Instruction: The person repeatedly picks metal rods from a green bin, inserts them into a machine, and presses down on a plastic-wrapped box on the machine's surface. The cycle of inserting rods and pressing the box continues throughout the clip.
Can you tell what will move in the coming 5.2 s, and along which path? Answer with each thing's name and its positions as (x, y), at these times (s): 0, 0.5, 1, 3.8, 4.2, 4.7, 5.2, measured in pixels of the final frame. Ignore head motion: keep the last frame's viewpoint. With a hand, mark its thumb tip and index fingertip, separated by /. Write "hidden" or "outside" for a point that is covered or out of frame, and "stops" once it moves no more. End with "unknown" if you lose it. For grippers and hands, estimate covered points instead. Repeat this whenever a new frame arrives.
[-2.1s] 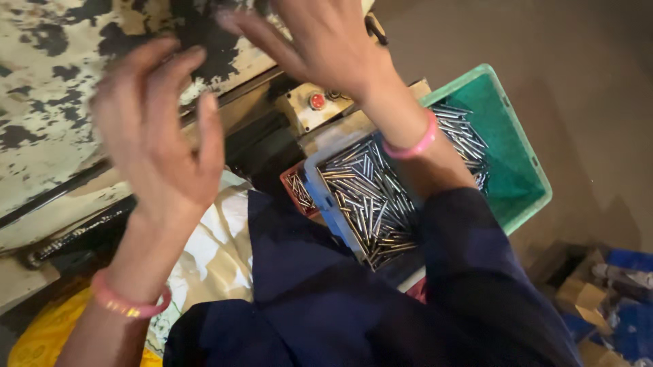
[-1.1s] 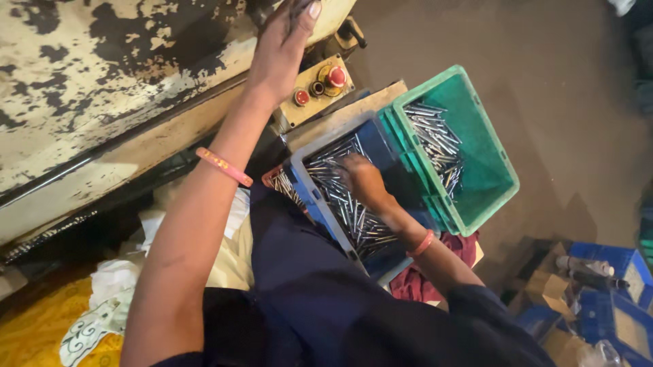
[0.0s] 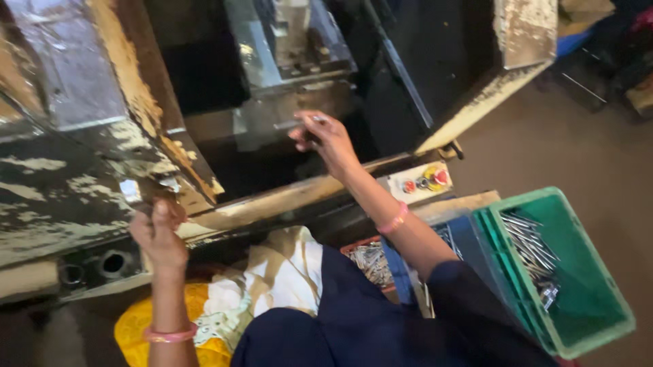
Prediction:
sliding machine door with plastic-wrapped cardboard cover: (71, 122) (37, 125) (33, 140) outside outside (92, 199) (182, 150)
metal rod: (300, 122) (248, 11) outside hidden outside hidden hidden
metal rod: hidden outside outside hidden hidden (309, 142) (406, 177)
left hand: (159, 204)/(173, 219) (206, 233)/(209, 235) (214, 255)/(213, 249) (100, 331)/(88, 333) (180, 255)/(161, 240) (123, 236)/(48, 244) (248, 221)/(196, 193)
right hand: (308, 119)/(299, 118) outside outside unknown

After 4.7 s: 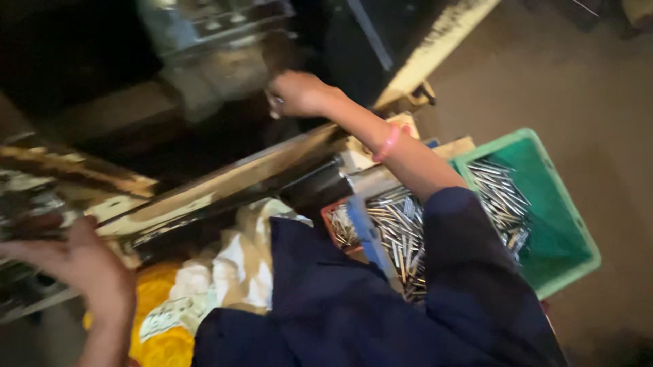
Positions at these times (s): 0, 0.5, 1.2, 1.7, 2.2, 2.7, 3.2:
sliding machine door with plastic-wrapped cardboard cover: (41, 194) (116, 131) (201, 98) (163, 46) stops
metal rod: (276, 100) (384, 127) (525, 163) hidden hidden hidden hidden
left hand: (94, 224)/(13, 242) (219, 195)/(156, 173) (402, 133)/(372, 83) (213, 64)/outside (141, 69)/(64, 1) (161, 71)/(91, 2) (172, 55)/outside
right hand: (274, 108)/(277, 104) (364, 150)/(371, 140) (516, 167)/(521, 157) outside outside outside outside

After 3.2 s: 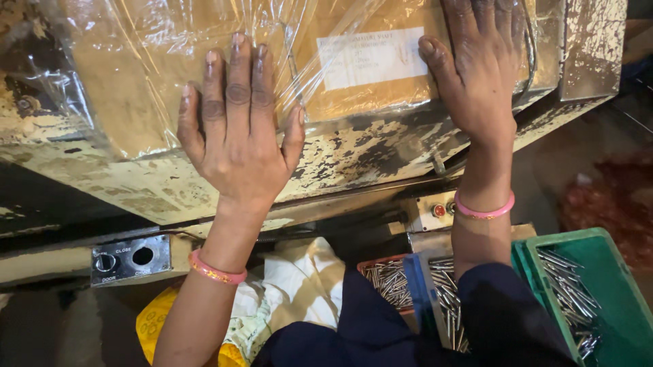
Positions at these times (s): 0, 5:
left hand: (289, 104)/(259, 51) (249, 104)/(228, 57)
right hand: (424, 45)/outside (384, 29)/(388, 19)

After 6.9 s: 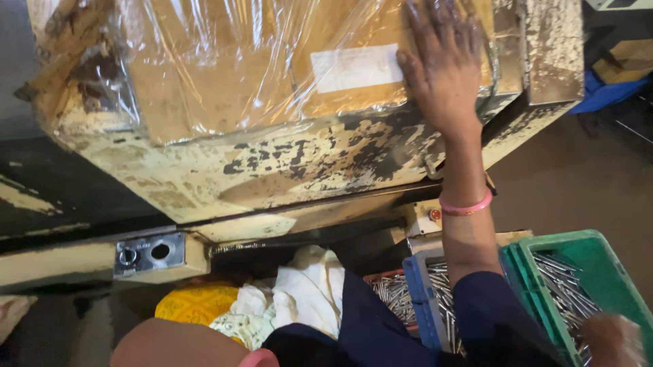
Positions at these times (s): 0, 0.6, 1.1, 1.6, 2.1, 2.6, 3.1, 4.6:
sliding machine door with plastic-wrapped cardboard cover: (281, 92) (281, 92) (281, 92) (334, 158) (333, 165) (336, 166) (339, 162) (83, 73)
metal rod: hidden hidden hidden hidden hidden hidden (447, 304) (313, 129)
left hand: (409, 290)/(434, 247) (415, 350)/(450, 331) (311, 197)/(325, 186) (393, 173)/(389, 140) (410, 168)/(408, 166) (419, 171)/(417, 169) (424, 162)/(409, 174) (240, 200)/(240, 211)
right hand: (402, 50)/(413, 2) (386, 53)/(400, 60) (386, 166)/(401, 125) (412, 360)/(416, 311) (412, 366)/(422, 328) (439, 304)/(453, 297) (441, 302)/(445, 296) (308, 128)/(301, 122)

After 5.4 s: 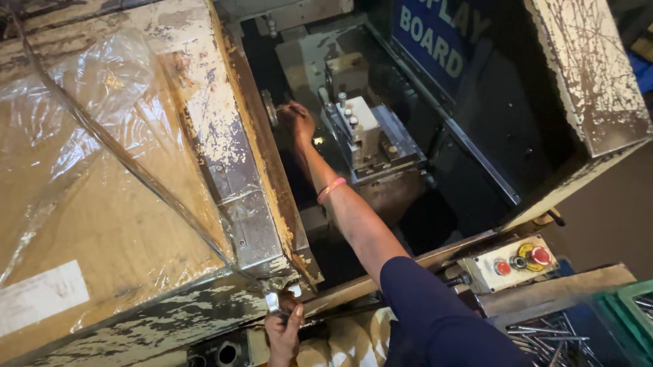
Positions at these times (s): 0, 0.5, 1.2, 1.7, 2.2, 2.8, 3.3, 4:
sliding machine door with plastic-wrapped cardboard cover: (128, 189) (117, 195) (179, 246) stops
metal rod: (297, 110) (301, 128) hidden hidden hidden (279, 114) (281, 114) (275, 110)
left hand: (300, 308)/(299, 316) (296, 305)/(295, 307) (301, 344)/(280, 333) outside outside outside outside (240, 337)/(228, 323)
right hand: (280, 92)/(281, 83) (304, 94)/(289, 98) (307, 86)/(299, 92) (312, 81)/(296, 85) (292, 110)/(282, 114) (266, 101)/(262, 109) (268, 103)/(265, 112) (261, 107)/(264, 116)

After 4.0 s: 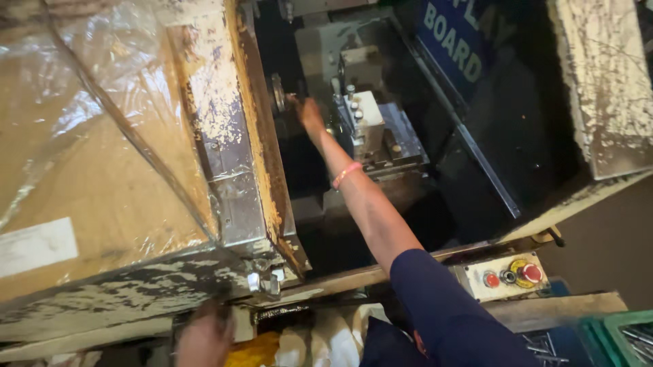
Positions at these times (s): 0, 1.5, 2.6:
sliding machine door with plastic-wrapped cardboard cover: (128, 168) (297, 204) (307, 143)
left hand: (231, 313)/(221, 298) (414, 271)/(360, 239) (343, 186)/(321, 146)
right hand: (276, 91)/(278, 100) (553, 284)/(556, 287) (401, 111)/(421, 62)

